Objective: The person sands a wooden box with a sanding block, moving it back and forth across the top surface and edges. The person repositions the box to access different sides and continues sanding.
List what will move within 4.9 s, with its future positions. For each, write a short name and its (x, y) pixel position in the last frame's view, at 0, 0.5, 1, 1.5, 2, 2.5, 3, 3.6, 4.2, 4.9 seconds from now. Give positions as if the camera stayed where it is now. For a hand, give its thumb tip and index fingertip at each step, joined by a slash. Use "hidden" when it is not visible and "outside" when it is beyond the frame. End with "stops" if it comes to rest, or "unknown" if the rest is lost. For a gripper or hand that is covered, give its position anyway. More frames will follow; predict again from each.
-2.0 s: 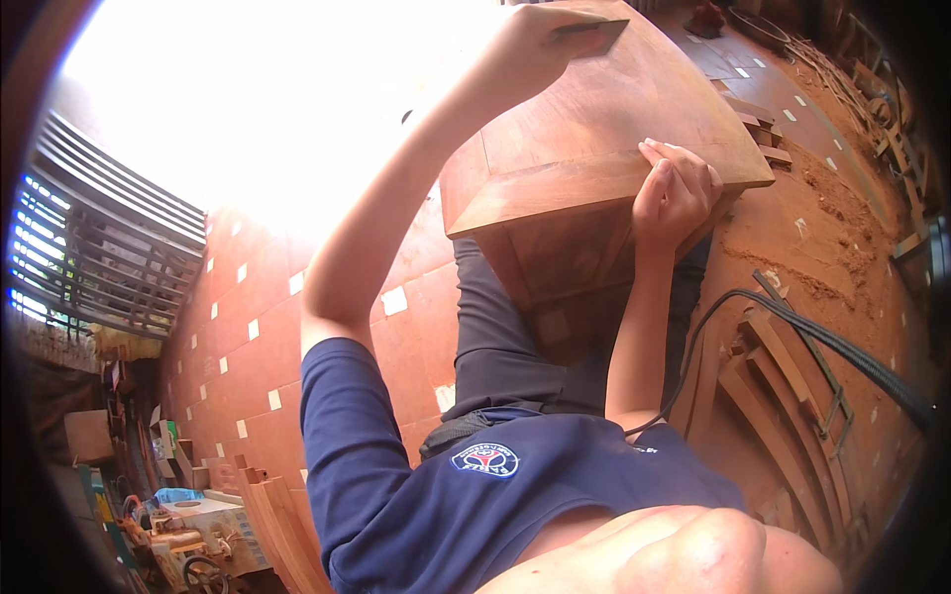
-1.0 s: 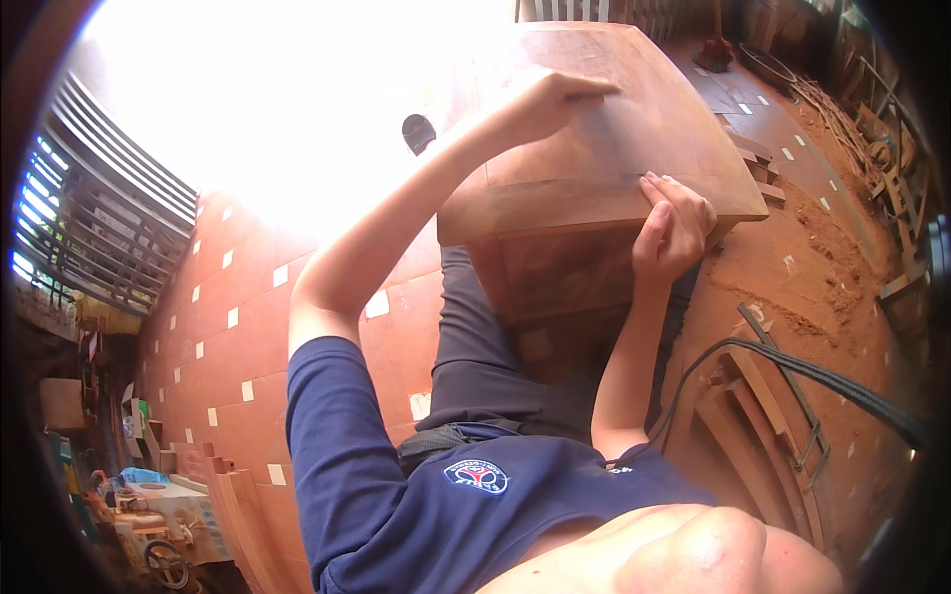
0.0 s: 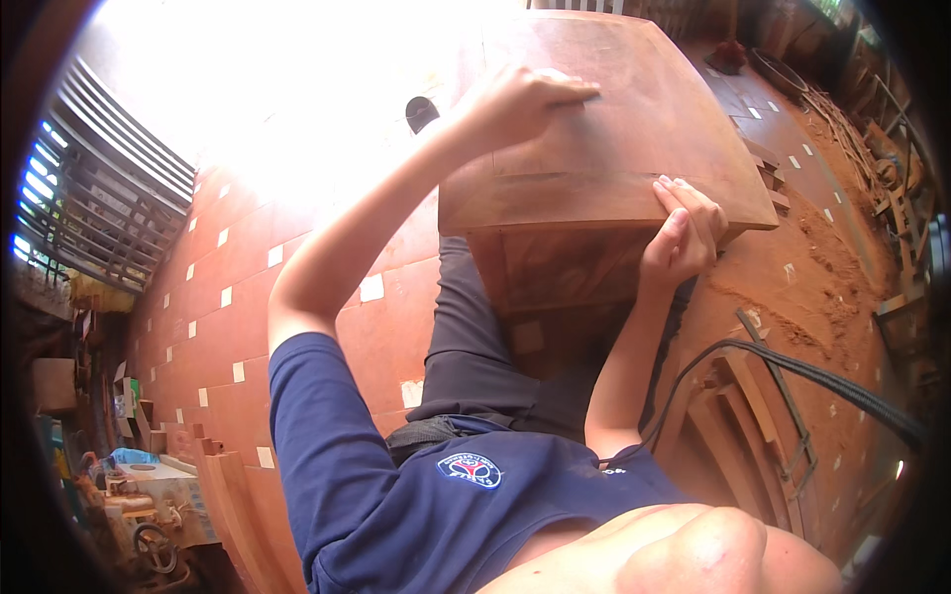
flat dark sanding block: (580, 95) (542, 60) (594, 137) (533, 46) (594, 79) (619, 135) (602, 64) (630, 127) (627, 102) (574, 33)
left hand: (564, 103)/(594, 91) (538, 36)/(548, 25) (583, 148)/(619, 118) (545, 49)/(561, 38) (602, 65)/(607, 42) (613, 134)/(638, 125) (616, 83)/(633, 60) (647, 125)/(649, 107) (627, 104)/(633, 94) (568, 24)/(572, 18)

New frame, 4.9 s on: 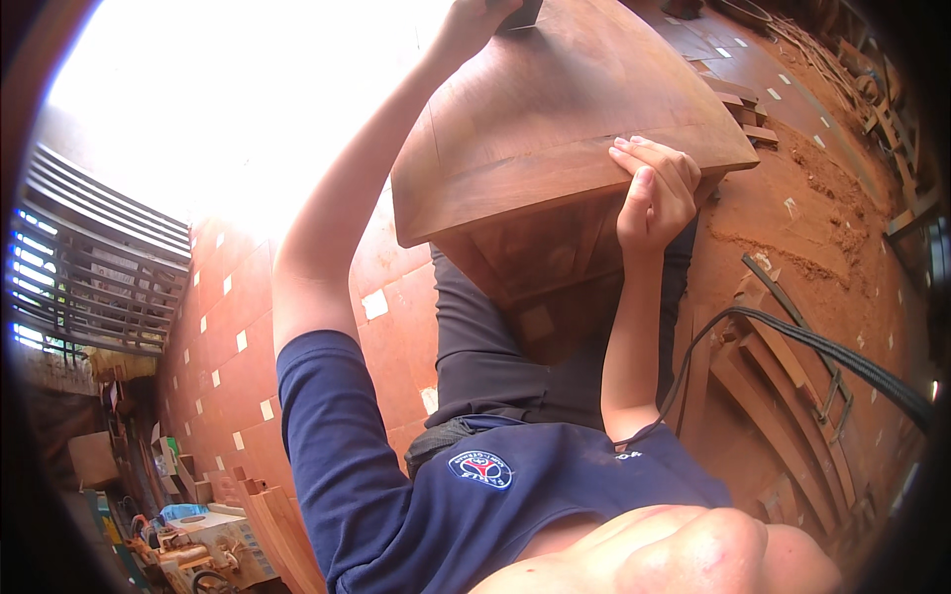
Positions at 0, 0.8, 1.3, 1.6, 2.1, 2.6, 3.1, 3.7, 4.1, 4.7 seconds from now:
flat dark sanding block: (522, 13) (439, 17) (465, 138) (457, 70) (469, 67) (432, 27) (445, 129) (441, 46) (410, 90) (474, 74)
left hand: (512, 5)/outside (408, 1)/outside (453, 133)/(473, 108) (400, 45)/(432, 42) (459, 69)/(465, 53) (410, 28)/(418, 20) (415, 113)/(424, 109) (430, 42)/(428, 34) (365, 50)/(394, 42) (484, 78)/(498, 58)

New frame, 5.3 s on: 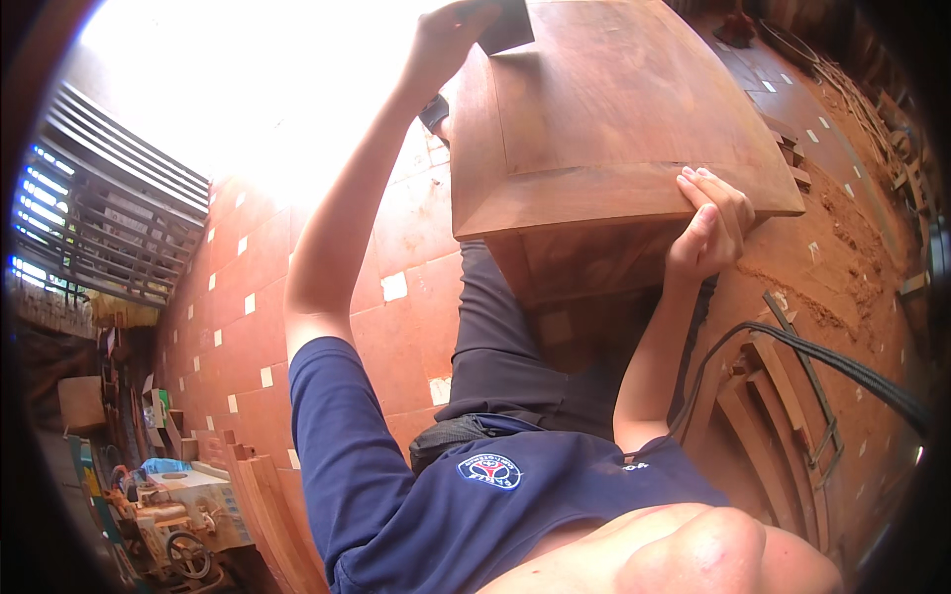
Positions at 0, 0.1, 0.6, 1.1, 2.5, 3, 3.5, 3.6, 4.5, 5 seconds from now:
flat dark sanding block: (507, 25) (535, 34) (484, 52) (496, 61) (585, 30) (662, 90) (592, 24) (591, 26) (611, 43) (572, 63)
left hand: (470, 22)/(479, 10) (500, 30)/(506, 19) (434, 11)/(448, 10) (453, 27)/(467, 31) outside (649, 77)/(668, 71) outside (588, 12)/(597, 4) (628, 27)/(636, 17) (570, 40)/(585, 35)

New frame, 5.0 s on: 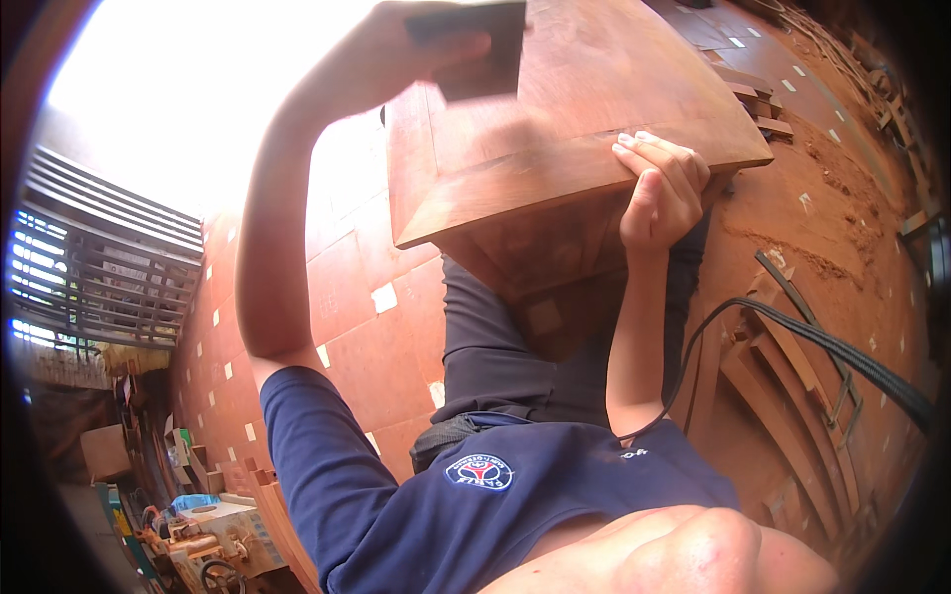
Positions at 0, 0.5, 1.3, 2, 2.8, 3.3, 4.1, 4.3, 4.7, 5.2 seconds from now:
flat dark sanding block: (480, 53) (541, 53) (465, 35) outside (508, 100) outside (514, 48) outside (577, 65) (540, 20)
left hand: (469, 31)/(491, 22) (554, 54)/(570, 38) (472, 36)/(485, 21) (485, 11)/outside (531, 65)/(518, 70) outside (489, 20)/(508, 8) outside (576, 75)/(580, 59) outside

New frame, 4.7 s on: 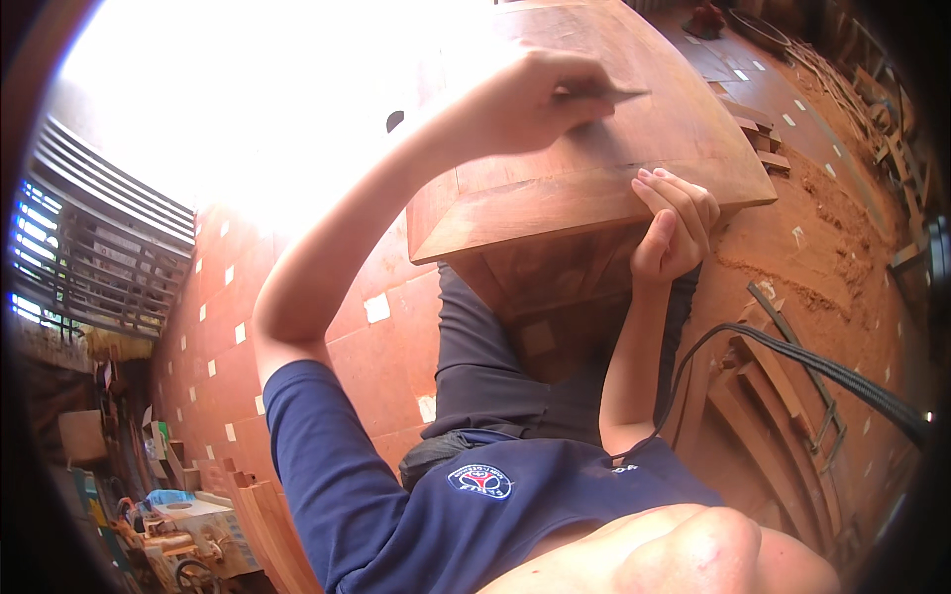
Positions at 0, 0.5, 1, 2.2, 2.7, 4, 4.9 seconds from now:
flat dark sanding block: (602, 97) (571, 48) (620, 22) (699, 115) hidden (637, 33) (566, 30)
left hand: (600, 106)/(604, 91) (542, 21)/(547, 14) (632, 13)/(634, 15) (694, 118)/(706, 101) (669, 34)/(685, 26) (640, 31)/(647, 23) (570, 35)/(596, 26)
right hand: (664, 205)/(638, 181) (665, 205)/(638, 179) (664, 206)/(640, 182) (720, 196)/(720, 173) (722, 195)/(719, 172) stops

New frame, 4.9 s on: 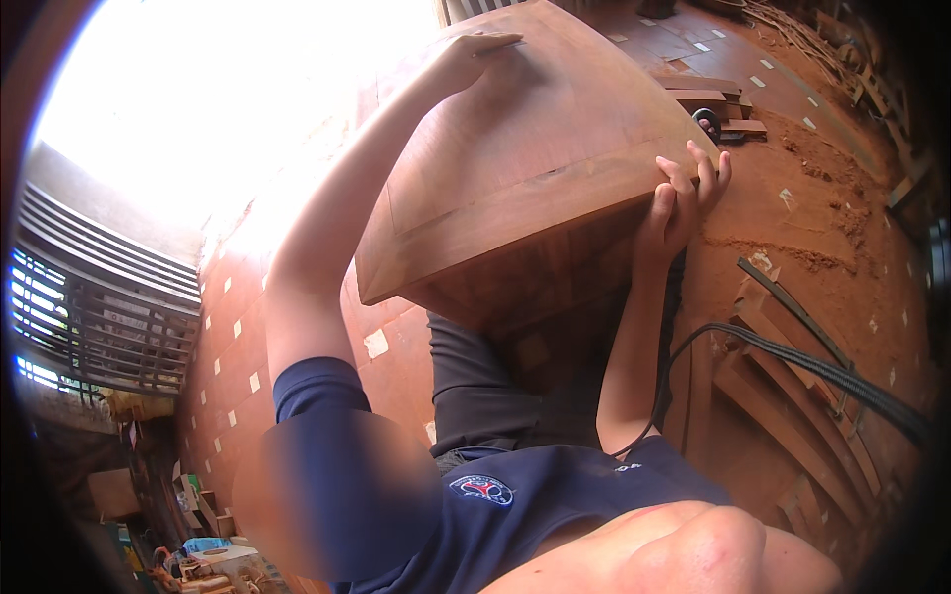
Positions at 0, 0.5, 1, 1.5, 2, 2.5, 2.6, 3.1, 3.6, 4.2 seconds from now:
flat dark sanding block: (499, 46) (553, 246) (533, 83) (545, 243) (521, 68) (538, 159) (555, 196) (527, 76) (507, 133) (494, 235)
left hand: (503, 50)/(527, 35) (530, 269)/(585, 241) (519, 99)/(550, 74) (509, 285)/(561, 220) (503, 78)/(533, 59) (525, 185)/(549, 153) (525, 203)/(552, 173) (511, 89)/(521, 83) (496, 162)/(502, 149) (489, 265)/(494, 239)
right hand: (667, 183)/(660, 159) (670, 188)/(663, 161) (674, 186)/(665, 159) (672, 190)/(662, 162) (679, 186)/(668, 160) (589, 167)/(567, 127) (554, 178)/(513, 146) (541, 79)/(504, 64) (547, 144)/(531, 139) (551, 256)/(528, 235)

